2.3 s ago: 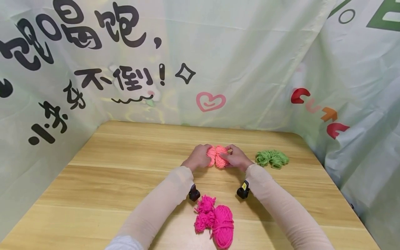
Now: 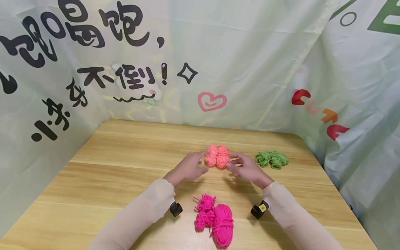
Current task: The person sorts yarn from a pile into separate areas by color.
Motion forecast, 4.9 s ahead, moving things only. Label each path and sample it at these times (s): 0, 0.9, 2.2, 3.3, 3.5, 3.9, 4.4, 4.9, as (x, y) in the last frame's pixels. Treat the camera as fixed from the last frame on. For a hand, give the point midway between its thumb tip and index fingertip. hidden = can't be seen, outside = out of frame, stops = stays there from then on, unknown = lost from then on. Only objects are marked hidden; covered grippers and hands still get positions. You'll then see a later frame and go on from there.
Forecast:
large hot pink yarn skein: (223, 225) (223, 225) (222, 224) (209, 207) (206, 207) (201, 206) (201, 204) (204, 202)
small hot pink yarn bundle: (206, 203) (206, 203) (206, 206) (189, 195) (188, 195) stops
hot pink yarn bundle with loose loop: (204, 220) (204, 220) (203, 220) (190, 209) (189, 209) (183, 211) stops
left hand: (212, 161) (215, 199) (213, 213) (194, 202) (193, 202) (185, 203) (187, 192) (188, 196)
right hand: (232, 161) (230, 192) (224, 216) (213, 200) (211, 200) (206, 200) (207, 198) (208, 194)

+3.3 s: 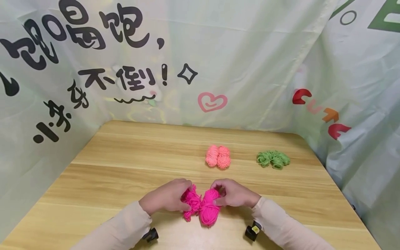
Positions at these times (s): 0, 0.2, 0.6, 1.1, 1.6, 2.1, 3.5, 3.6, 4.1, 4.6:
large hot pink yarn skein: (210, 208) (207, 207) (202, 206) (202, 205) (205, 202) (207, 199) (206, 193) (206, 192) (203, 191) (202, 189)
small hot pink yarn bundle: (190, 196) (189, 195) (186, 196) (186, 195) (187, 195) (186, 194) (181, 188) (180, 189) (176, 187) (176, 184)
left hand: (195, 203) (194, 203) (186, 203) (188, 192) (188, 196) (189, 199) (187, 195) (186, 195) (183, 192) (182, 190)
right hand: (214, 201) (212, 200) (207, 200) (208, 198) (209, 195) (208, 191) (208, 184) (207, 184) (206, 182) (204, 182)

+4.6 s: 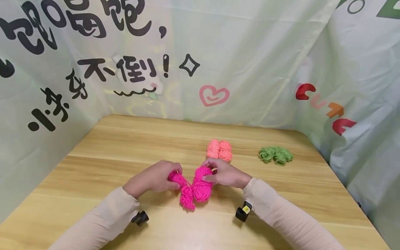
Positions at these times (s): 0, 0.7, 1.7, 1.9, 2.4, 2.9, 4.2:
large hot pink yarn skein: (202, 184) (203, 181) (205, 171) (203, 171) (201, 167) (198, 162) (189, 157)
left hand: (183, 184) (180, 180) (178, 179) (178, 180) (178, 180) (177, 179) (175, 177)
right hand: (205, 176) (205, 173) (203, 160) (203, 158) (201, 155) (201, 149) (191, 149)

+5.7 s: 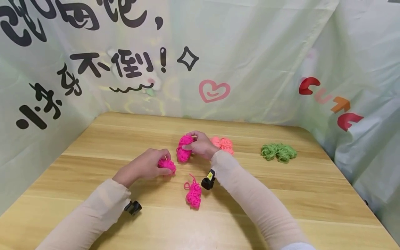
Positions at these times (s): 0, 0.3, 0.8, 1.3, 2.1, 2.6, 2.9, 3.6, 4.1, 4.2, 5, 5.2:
small hot pink yarn bundle: (167, 165) (167, 163) (166, 156) (164, 151) (165, 146) (167, 144) stops
left hand: (173, 168) (173, 167) (172, 160) (169, 153) (169, 149) (172, 146) stops

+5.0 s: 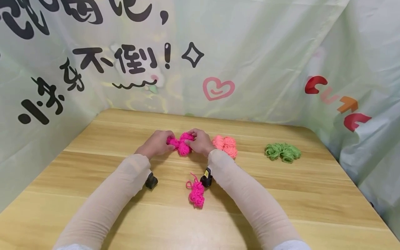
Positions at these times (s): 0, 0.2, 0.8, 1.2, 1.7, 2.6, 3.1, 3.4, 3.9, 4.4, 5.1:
hot pink yarn bundle with loose loop: (197, 194) (197, 194) (197, 194) (197, 194) (197, 194) (197, 194) (197, 194) (197, 195) (196, 196) (194, 196) (184, 183)
left hand: (177, 145) (176, 144) (177, 143) (176, 143) (173, 144) (190, 161) (203, 187) (205, 196) (202, 201) (201, 203) (192, 187)
right hand: (189, 138) (188, 138) (190, 137) (191, 137) (192, 137) (193, 137) (195, 138) stops

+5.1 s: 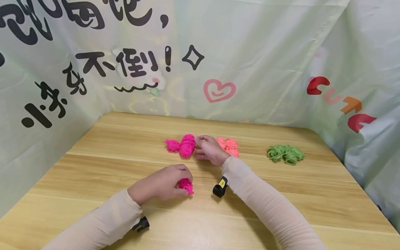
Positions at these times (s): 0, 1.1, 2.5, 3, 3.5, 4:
hot pink yarn bundle with loose loop: (186, 185) (162, 158) (157, 145) (157, 143) (158, 143) (160, 144)
left hand: (192, 190) (168, 163) (161, 148) stops

